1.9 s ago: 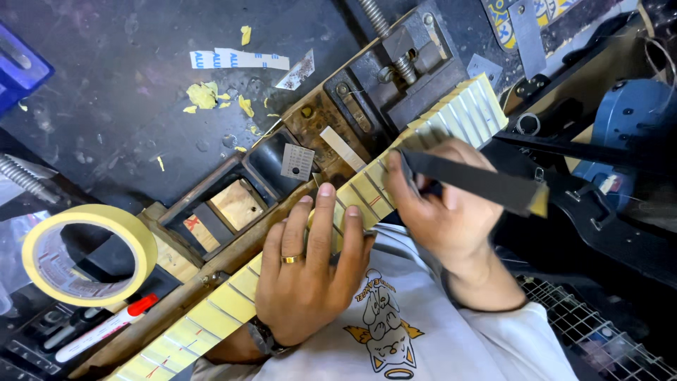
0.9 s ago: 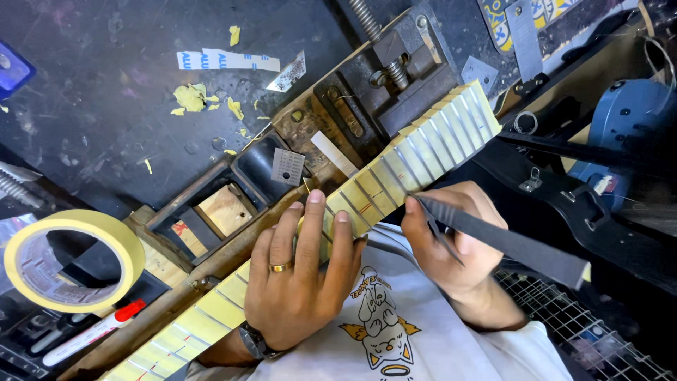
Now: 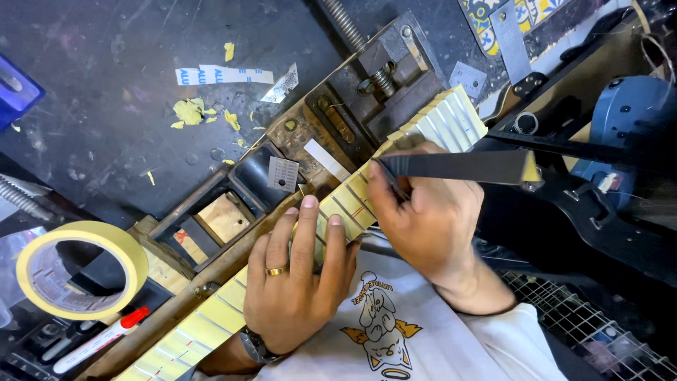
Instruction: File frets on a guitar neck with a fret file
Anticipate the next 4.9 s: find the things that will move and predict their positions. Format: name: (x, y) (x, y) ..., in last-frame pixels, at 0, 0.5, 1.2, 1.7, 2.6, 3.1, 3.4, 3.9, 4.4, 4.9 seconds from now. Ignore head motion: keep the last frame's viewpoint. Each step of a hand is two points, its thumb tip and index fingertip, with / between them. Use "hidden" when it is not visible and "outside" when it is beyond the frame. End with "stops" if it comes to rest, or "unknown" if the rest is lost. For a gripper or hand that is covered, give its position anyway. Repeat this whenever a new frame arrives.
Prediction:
dark gray abrasive strip with fret file: (453, 166) (462, 190) (541, 214) (515, 200) (484, 228) (479, 212) (469, 199) (504, 257) (488, 355) (461, 341)
left hand: (360, 249)/(336, 222) (356, 244)/(337, 223) (366, 240)/(337, 225) (381, 241)/(339, 235) (359, 250)/(317, 232) (345, 267)/(314, 234) (345, 266)/(314, 235) (354, 272)/(317, 244) (371, 337)/(376, 302) (393, 372)/(389, 282)
right hand: (374, 161)/(391, 174) (387, 178)/(395, 184) (476, 219)/(481, 226) (458, 220)/(458, 218) (401, 215)/(406, 212) (396, 203)/(410, 215) (382, 190)/(396, 210) (415, 242)/(430, 241) (387, 304)/(393, 297) (397, 297)/(395, 283)

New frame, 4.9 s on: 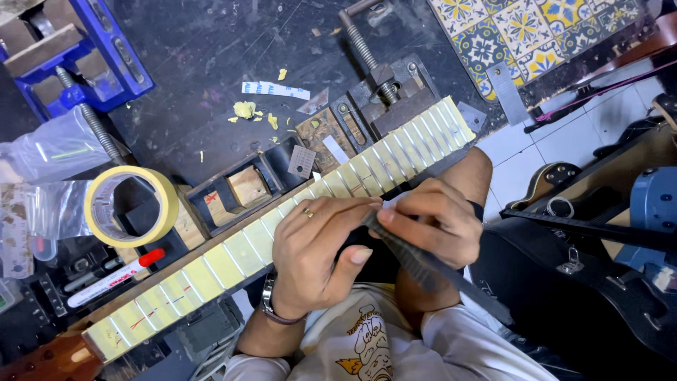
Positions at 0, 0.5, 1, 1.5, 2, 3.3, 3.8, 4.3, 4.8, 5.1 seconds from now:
dark gray abrasive strip with fret file: (436, 267) (382, 264) (402, 283) (465, 230) (464, 242) (444, 191) (453, 196) (437, 265) (414, 273) (407, 283)
left hand: (361, 252)/(375, 212) (359, 236)/(373, 208) (357, 234)/(374, 216) (370, 244)/(377, 235) (390, 254)/(381, 228) (360, 231)/(364, 233) (361, 228)/(367, 228) (350, 222)/(361, 222) (342, 228)/(363, 213) (343, 251)/(365, 227)
right hand: (381, 228)/(381, 214) (374, 249)/(372, 215) (391, 297)/(377, 219) (392, 239)/(384, 222) (394, 243)/(383, 224) (388, 226)/(382, 217) (389, 226)/(386, 213) (371, 236)/(374, 221) (367, 222)/(361, 215) (376, 245)/(368, 229)

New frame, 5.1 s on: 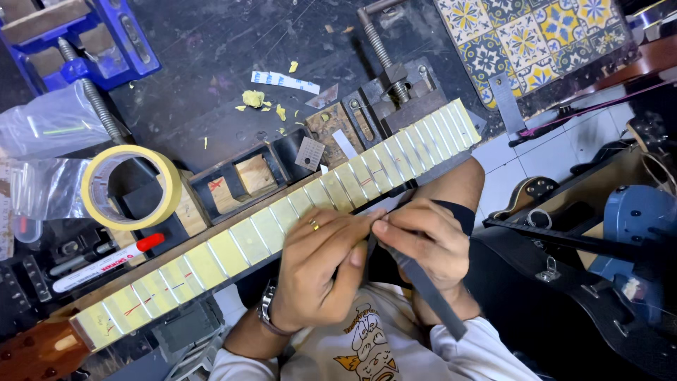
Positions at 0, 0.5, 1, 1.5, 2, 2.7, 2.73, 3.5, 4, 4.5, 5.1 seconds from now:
dark gray abrasive strip with fret file: (419, 279) (474, 268) (475, 271) (489, 225) (465, 205) (436, 148) (439, 155) (399, 158) (416, 179) (446, 203) (415, 185)
left hand: (361, 246)/(379, 223) (384, 262)/(386, 261) (386, 267)/(393, 274) (340, 206)/(327, 188) (351, 210)/(328, 172) (348, 210)/(324, 173) (348, 210)/(325, 174) (346, 203)/(327, 173) stops
right hand: (387, 242)/(379, 227) (407, 268)/(394, 254) (400, 283)/(402, 268) (415, 214)/(415, 213) (398, 190)/(405, 192) (375, 146)/(393, 157) (379, 152)/(395, 161) (367, 137)/(378, 146) (365, 146)/(378, 156) (387, 171)/(402, 178) (378, 152)/(385, 162)

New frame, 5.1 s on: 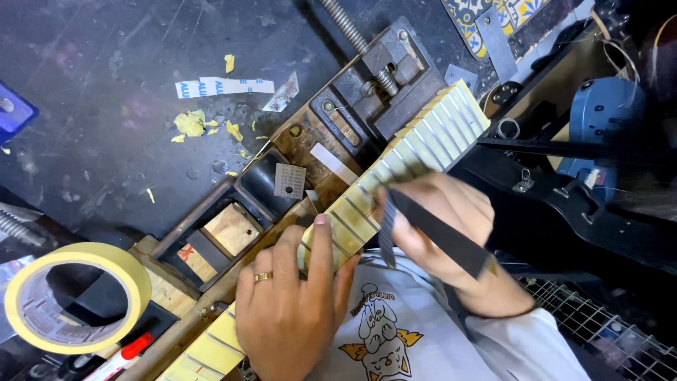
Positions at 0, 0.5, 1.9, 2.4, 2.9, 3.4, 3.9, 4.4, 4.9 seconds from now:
dark gray abrasive strip with fret file: (436, 231) (398, 188) (440, 198) (449, 196) (445, 251) (460, 260) (446, 251) (469, 260) (478, 252)
right hand: (382, 196)/(389, 198) (368, 175)/(376, 177) (382, 181)/(407, 206) (379, 184)/(405, 209) (389, 209)/(395, 212) (401, 214)/(407, 225) (397, 209)/(404, 215) (403, 216)/(412, 221) (402, 208)/(415, 217)

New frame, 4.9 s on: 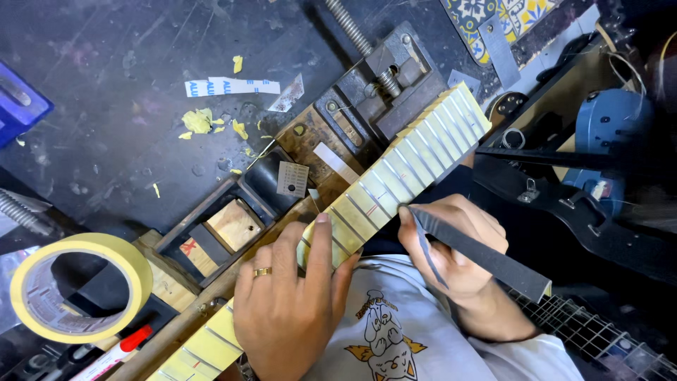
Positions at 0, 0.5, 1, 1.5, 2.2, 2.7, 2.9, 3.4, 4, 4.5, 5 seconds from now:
dark gray abrasive strip with fret file: (476, 252) (476, 228) (450, 234) (444, 211) (451, 213) (464, 217) (427, 178) (427, 161) (469, 210) (486, 236) (433, 286)
right hand: (401, 207)/(414, 216) (403, 205)/(419, 221) (400, 203)/(406, 211) (380, 199)/(394, 197) (381, 191)/(398, 195) (387, 192)/(407, 203) (371, 171)/(387, 182) (372, 166)/(401, 192) (395, 195)/(429, 231) (419, 218)/(430, 233) (396, 227)/(404, 222)

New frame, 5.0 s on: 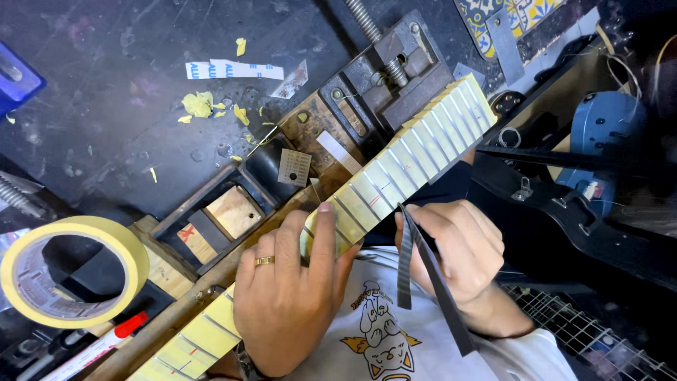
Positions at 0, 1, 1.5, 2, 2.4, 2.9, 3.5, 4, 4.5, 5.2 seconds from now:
dark gray abrasive strip with fret file: (436, 277) (467, 264) (454, 228) (479, 250) (479, 236) (465, 231) (468, 219) (435, 177) (439, 218) (422, 189)
right hand: (400, 218)/(408, 212) (401, 207)/(411, 213) (388, 180)/(394, 183) (404, 200)/(413, 207) (403, 191)/(411, 200) (394, 184)/(401, 197) (391, 183)/(406, 191) (374, 157)/(382, 172) (390, 172)/(393, 190) (375, 154)/(382, 166)

